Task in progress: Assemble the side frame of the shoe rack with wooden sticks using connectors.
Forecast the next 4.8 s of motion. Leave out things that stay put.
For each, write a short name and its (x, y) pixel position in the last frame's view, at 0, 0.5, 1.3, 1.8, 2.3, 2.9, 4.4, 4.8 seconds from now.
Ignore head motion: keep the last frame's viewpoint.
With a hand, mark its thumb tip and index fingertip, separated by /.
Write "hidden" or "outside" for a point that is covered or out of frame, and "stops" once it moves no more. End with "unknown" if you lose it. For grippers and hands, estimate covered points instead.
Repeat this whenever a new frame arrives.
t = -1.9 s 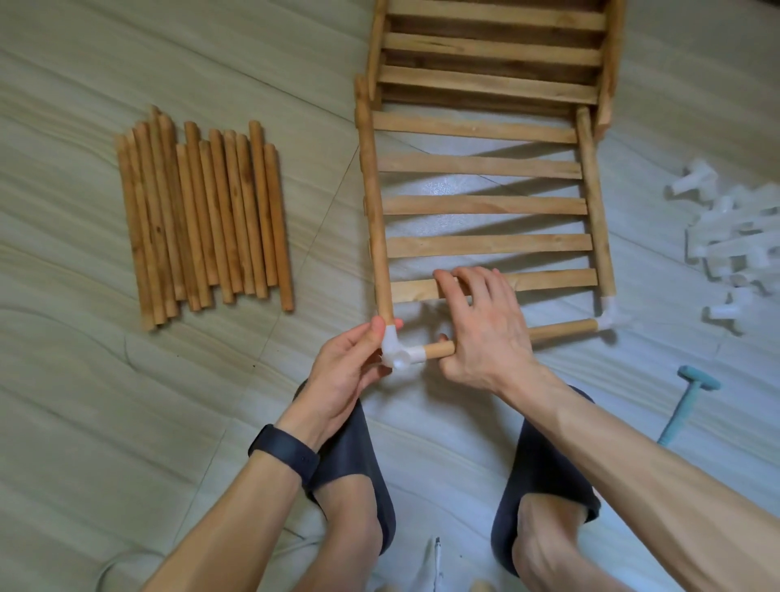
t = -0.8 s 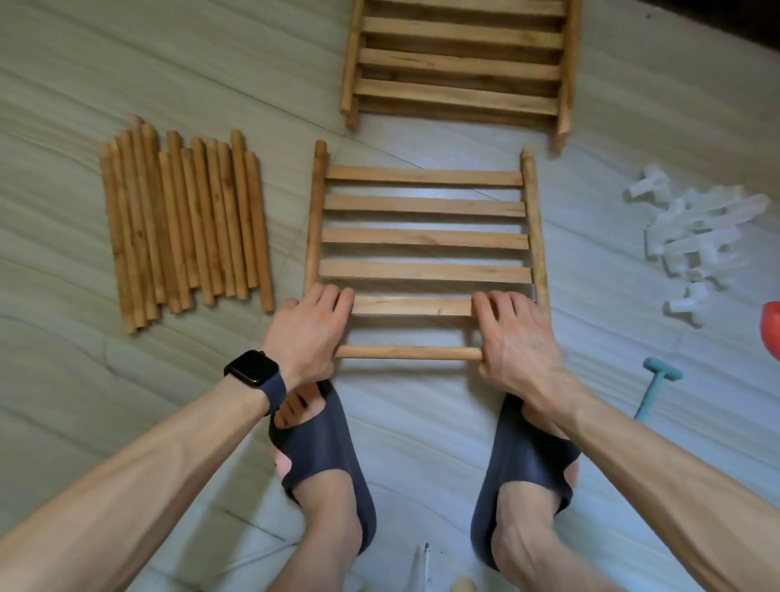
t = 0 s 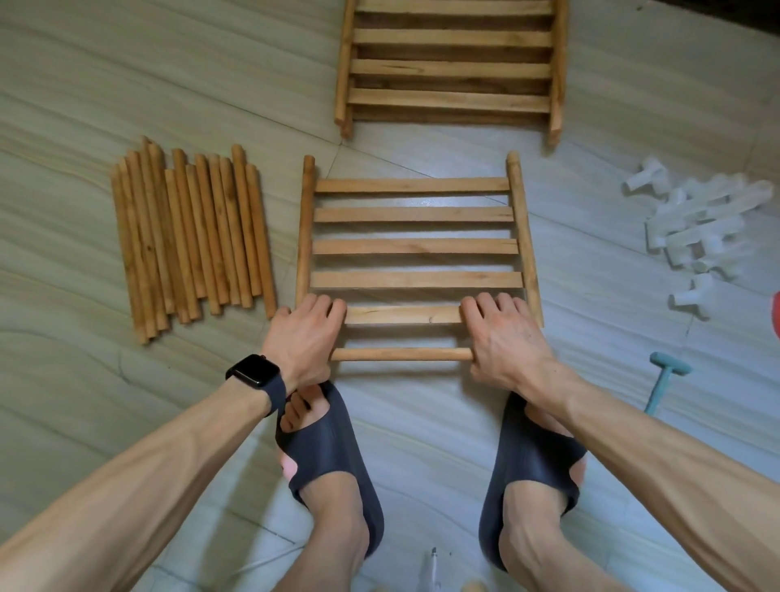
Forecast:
slatted wooden shelf panel: (416, 247) (414, 231) (423, 210) (450, 260) (424, 257) (444, 257) stops
wooden stick: (128, 255) (128, 255) (128, 255) (128, 255) (128, 255) (128, 255) (481, 217) (486, 171)
white plastic connector: (695, 297) (695, 297) (695, 297) (695, 297) (695, 297) (695, 297) (685, 303) (654, 282)
left hand: (312, 357)/(329, 320) (283, 269)/(229, 237) (361, 124)/(408, 102) (373, 275)/(356, 226) (373, 317)/(361, 271) (293, 269)/(275, 230) (500, 273)/(486, 264) (501, 238)/(484, 223)
right hand: (482, 359)/(476, 323) (426, 367)/(440, 308) (564, 204)/(616, 176) (566, 272)/(559, 302) (491, 302)/(504, 262) (385, 296)/(384, 246) (645, 307)/(690, 287) (642, 279)/(661, 271)

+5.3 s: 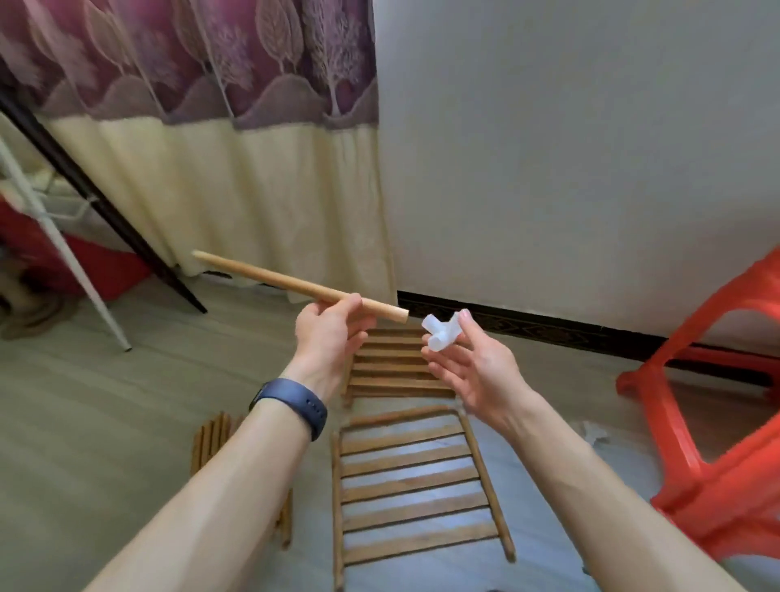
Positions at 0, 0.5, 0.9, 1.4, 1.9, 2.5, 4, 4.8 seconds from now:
wooden stick: (301, 286) (227, 317) (267, 303) (291, 291) (360, 321) (465, 405) (341, 445) (349, 441)
white plastic connector: (442, 331) (420, 327) (416, 334) (425, 338) (461, 400) (498, 516) (259, 560) (269, 551)
white plastic connector: hidden hidden hidden hidden hidden (585, 447) (457, 318) (443, 310)
left hand: (355, 297)/(352, 297) (306, 314)/(303, 312) (336, 313)/(335, 312) (364, 310)/(362, 309) (370, 317)/(375, 317) (460, 409)/(455, 403) (371, 398)/(388, 397) (384, 389)/(400, 381)
right hand: (460, 315)/(438, 332) (439, 306)/(416, 335) (436, 308)/(408, 342) (442, 315)/(417, 338) (476, 379)/(454, 413) (567, 464)/(573, 440) (473, 285)/(459, 323) (451, 279)/(436, 315)

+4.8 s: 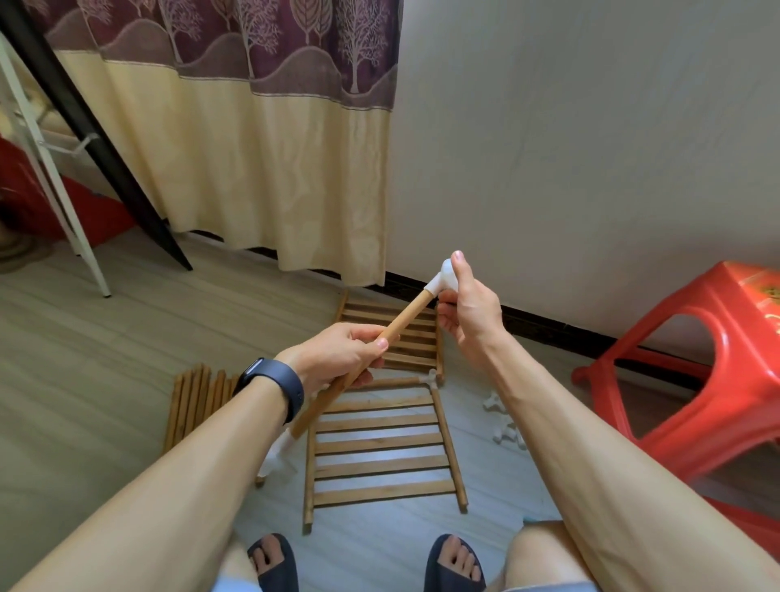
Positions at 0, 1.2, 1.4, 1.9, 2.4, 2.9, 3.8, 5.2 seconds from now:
wooden stick: (361, 363) (346, 303) (352, 304) (374, 403) (391, 518) (390, 529) (393, 521) (380, 514)
white plastic connector: (275, 455) (226, 306) (240, 301) (280, 388) (310, 519) (310, 533) (316, 528) (308, 516)
white plastic connector: (444, 278) (441, 292) (451, 296) (460, 408) (464, 507) (461, 514) (464, 509) (451, 510)
left hand: (386, 337)/(399, 335) (284, 288)/(289, 303) (229, 291)/(251, 305) (283, 379)/(289, 402) (309, 513)/(317, 537) (310, 530)/(307, 539) (313, 516)/(303, 515) (299, 487)/(294, 499)
right hand: (454, 252)/(437, 282) (446, 283)/(437, 297) (456, 286)/(445, 302) (465, 405)/(455, 420) (469, 504)/(463, 513) (466, 511)/(459, 521) (468, 510)/(462, 512) (452, 492)/(456, 494)

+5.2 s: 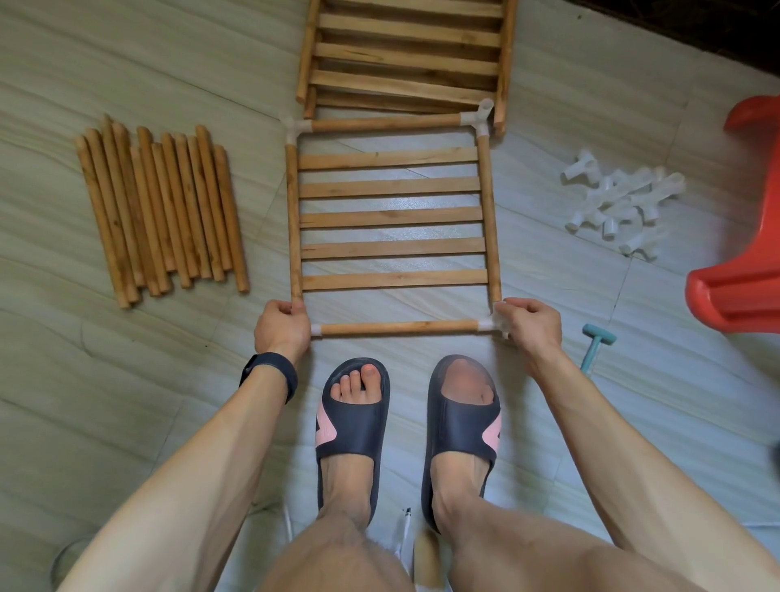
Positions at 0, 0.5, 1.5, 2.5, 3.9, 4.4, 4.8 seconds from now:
slatted wooden shelf panel: (391, 217) (389, 217) (388, 240) (387, 239) (401, 239) stops
wooden stick: (400, 327) (398, 328) (391, 351) (390, 349) (407, 350) stops
white plastic connector: (311, 328) (310, 330) (306, 353) (306, 350) (323, 351) stops
white plastic connector: (491, 322) (483, 324) (478, 348) (486, 347) stops
left hand: (293, 299)/(291, 309) (291, 301)/(286, 311) (289, 319)/(283, 331) (289, 316)/(279, 328) (308, 319)/(297, 329) (311, 318)/(304, 333) (306, 316)/(299, 327)
right hand: (495, 303)/(499, 303) (487, 292)/(493, 308) (484, 329)/(491, 345) (478, 314)/(494, 327) (493, 312)/(529, 333) (506, 320)/(514, 334) (494, 316)/(511, 340)

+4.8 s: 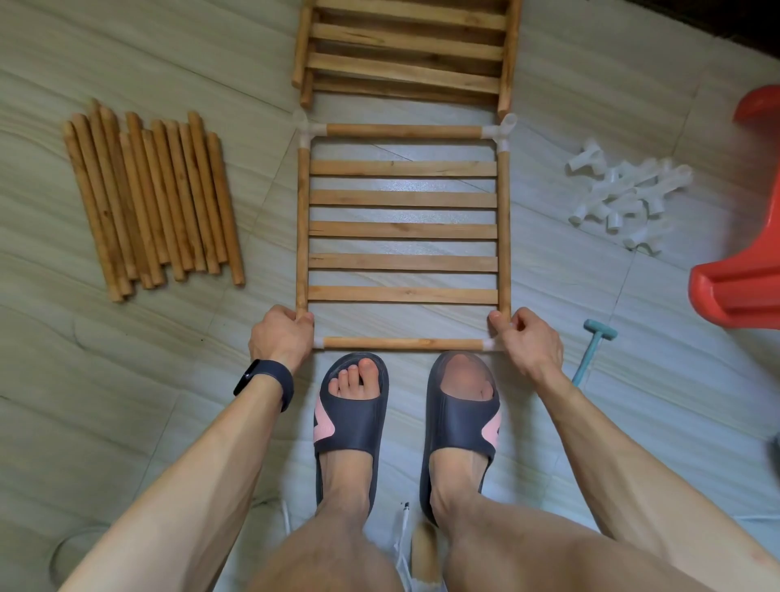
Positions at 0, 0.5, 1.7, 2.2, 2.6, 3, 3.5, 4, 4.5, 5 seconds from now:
slatted wooden shelf panel: (403, 231) (403, 232) (410, 227) (409, 227) (404, 228) (404, 226) (384, 221) (387, 229) (393, 244) (381, 257)
wooden stick: (403, 343) (403, 345) (403, 340) (402, 336) (398, 340) (398, 337) (362, 334) (356, 342) (403, 359) (390, 369)
white plastic connector: (317, 342) (320, 342) (316, 332) (313, 328) (312, 334) (296, 322) (255, 309) (248, 324) hidden hidden
white plastic connector: (491, 344) (494, 345) (501, 347) (491, 346) (492, 340) (490, 340) (470, 350) (485, 351) (493, 356) (529, 325)
left hand: (305, 310)/(298, 321) (305, 312)/(293, 319) (308, 301)/(296, 310) (304, 287)/(298, 304) (296, 299)/(291, 308) (390, 328)/(368, 276) (451, 355)/(457, 293) (457, 354)/(461, 312) (337, 374)/(326, 306) (332, 360)/(325, 307)
right hand: (497, 310)/(514, 335) (492, 313)/(514, 333) (490, 321)/(512, 337) (494, 317)/(510, 332) (487, 326)/(503, 338) (482, 343)/(496, 332) (480, 340)/(479, 343) (483, 297)/(472, 316) (524, 292)/(532, 298) (462, 348)/(459, 298)

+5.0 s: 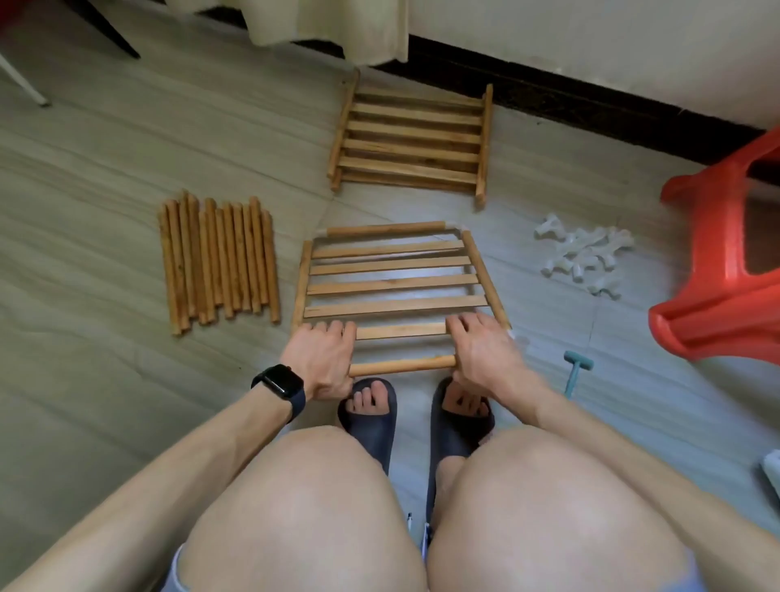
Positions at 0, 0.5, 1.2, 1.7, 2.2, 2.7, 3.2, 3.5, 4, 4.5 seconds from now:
slatted wooden shelf panel: (392, 284) (388, 287) (391, 288) (418, 274) (419, 281) stops
wooden stick: (271, 267) (271, 267) (271, 267) (271, 267) (271, 267) (271, 267) (284, 262) (366, 234) (379, 153) (334, 145)
white plastic connector: (509, 338) (517, 342) hidden hidden hidden hidden hidden (500, 366) stops
left hand: (352, 368)/(348, 328) (344, 360)/(342, 331) (344, 355)/(336, 330) (372, 351)/(358, 314) (359, 333)/(348, 295) (330, 299)/(315, 287) (299, 300)/(296, 305) (346, 283)/(347, 275) (378, 291)/(362, 257) (379, 290)/(362, 256)
right hand: (458, 361)/(454, 322) (448, 357)/(454, 334) (449, 361)/(452, 337) (452, 368)/(461, 327) (453, 331)/(467, 296) (398, 299)/(409, 263) (383, 319)/(390, 279) (363, 238)/(385, 223) (371, 83)/(383, 100) (318, 102)/(320, 123)

